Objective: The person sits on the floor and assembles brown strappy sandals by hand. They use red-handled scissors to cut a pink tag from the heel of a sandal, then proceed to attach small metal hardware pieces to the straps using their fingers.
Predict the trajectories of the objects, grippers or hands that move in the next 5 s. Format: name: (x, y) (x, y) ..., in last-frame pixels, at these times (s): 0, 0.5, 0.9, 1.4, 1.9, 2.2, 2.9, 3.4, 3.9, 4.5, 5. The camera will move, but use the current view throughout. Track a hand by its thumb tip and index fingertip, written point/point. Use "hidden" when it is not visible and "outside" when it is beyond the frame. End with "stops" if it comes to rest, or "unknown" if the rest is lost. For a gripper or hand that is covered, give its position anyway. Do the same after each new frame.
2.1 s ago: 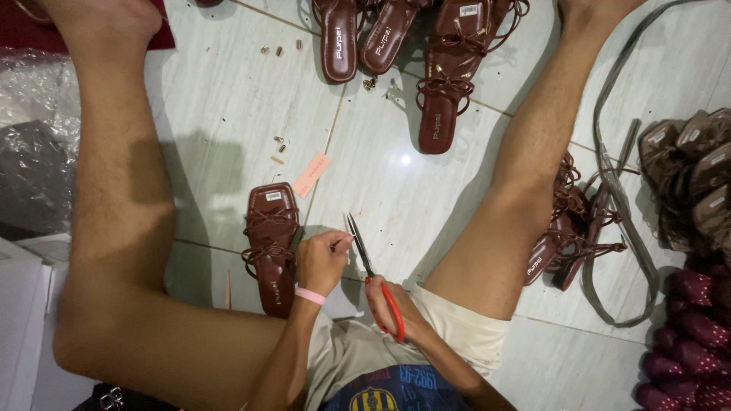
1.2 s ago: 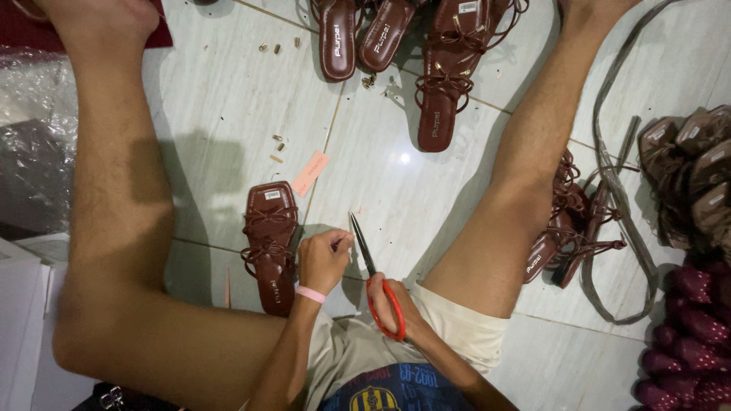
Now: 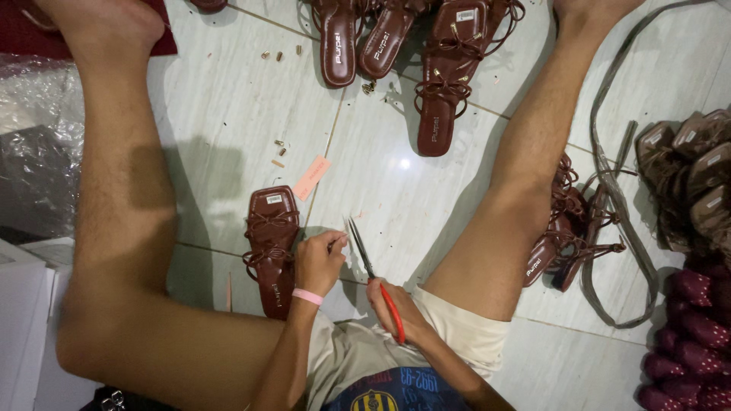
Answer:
red-handled scissors: (375, 282) (373, 281) (374, 281) (393, 261) (407, 208) (413, 163) (424, 146) stops
left hand: (344, 240)/(345, 235) (347, 239)/(347, 238) (343, 242)/(348, 240) (349, 233)/(344, 232) (287, 227)/(285, 218) (273, 251)/(252, 237) (286, 272)/(270, 247) (276, 251)/(261, 235) (271, 211)/(263, 200) (275, 153)/(268, 141) (272, 147)/(275, 137)
right hand: (376, 277)/(375, 301) (373, 280)/(374, 299) (370, 278)/(377, 304) (383, 263)/(389, 272) (403, 225)/(417, 202) (420, 182)/(427, 157) (424, 209)/(429, 199) (409, 209)/(417, 198) (409, 198)/(416, 193) (411, 198)/(416, 192) (410, 199)/(411, 196)

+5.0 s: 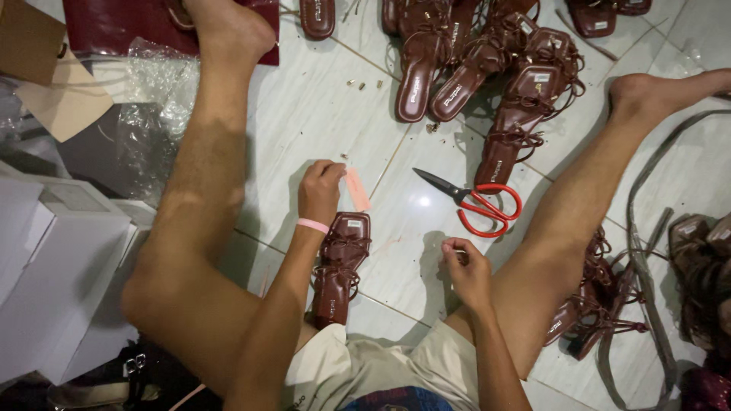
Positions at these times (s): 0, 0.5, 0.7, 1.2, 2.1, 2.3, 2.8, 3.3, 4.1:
small metal hardware piece: (340, 170) (316, 239) (313, 243) (321, 247) (335, 261) (339, 266) (342, 282) (344, 288) (342, 291)
left hand: (337, 174)/(342, 167) (314, 244)/(316, 235) (308, 249)/(312, 238) (319, 250)/(317, 242) (329, 262)/(330, 259) (335, 267)/(335, 264) (336, 283)/(337, 280) (338, 289)/(339, 285) (335, 291)/(336, 287)
right hand: (445, 247)/(445, 244) (447, 254)/(450, 252) (457, 253)/(461, 251) (427, 269)/(436, 262) (421, 259)/(423, 261) (398, 268)/(399, 268) (348, 287)/(350, 281) (355, 293)/(353, 298) (352, 298)/(350, 297)

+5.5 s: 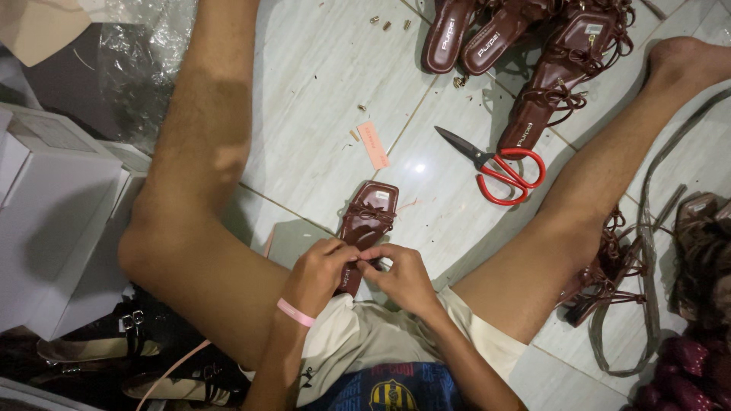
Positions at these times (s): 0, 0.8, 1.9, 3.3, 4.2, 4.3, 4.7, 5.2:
left hand: (340, 262)/(354, 252) (345, 256)/(349, 253) (344, 255)/(354, 244) (347, 248)/(344, 239) (348, 252)/(350, 246) stops

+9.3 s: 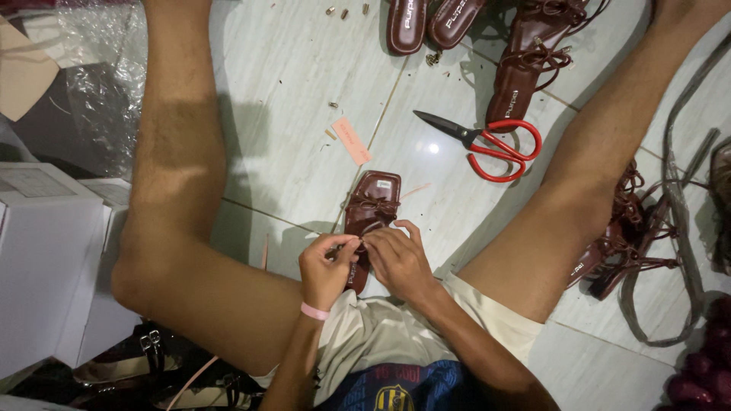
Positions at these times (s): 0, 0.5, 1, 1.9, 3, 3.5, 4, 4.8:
red-handled scissors: (476, 139) (476, 139) (476, 139) (476, 139) (487, 139) (467, 216) (419, 262) (416, 265)
left hand: (354, 242)/(354, 239) (351, 230)/(342, 214) (387, 246)/(382, 233) (377, 243)/(378, 232) (380, 249)/(379, 239) (378, 245)/(376, 236) (377, 241)/(367, 224) (379, 242)/(367, 222)
right hand: (369, 248)/(369, 239) (456, 210)/(462, 194) (528, 193)/(530, 185) (482, 204)/(489, 200) (507, 167)/(523, 143) (458, 241)/(461, 235) (422, 288)/(419, 276) (421, 290)/(416, 279)

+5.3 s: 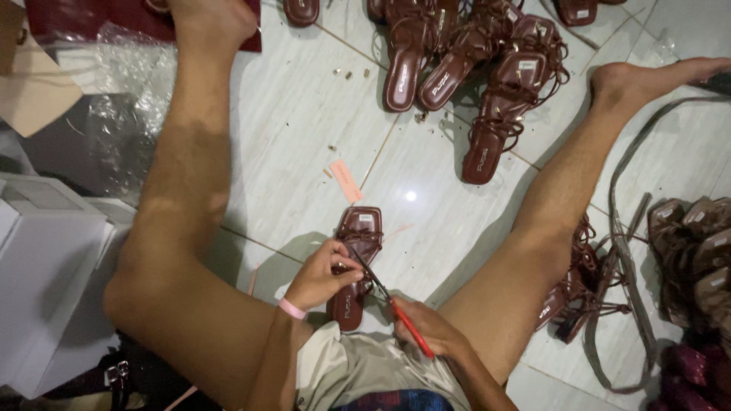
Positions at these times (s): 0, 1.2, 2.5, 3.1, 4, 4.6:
red-handled scissors: (391, 300) (551, 317) (447, 188) stops
left hand: (359, 274)/(347, 256) (409, 292)/(397, 276) (354, 296)/(356, 274) (363, 299)/(360, 282) (357, 286)/(358, 281) (351, 284)/(350, 282)
right hand: (392, 309)/(389, 317) (413, 265)/(421, 270) (376, 280)/(367, 264) (371, 286)/(370, 284) (435, 255)/(442, 248) (432, 248)/(438, 246)

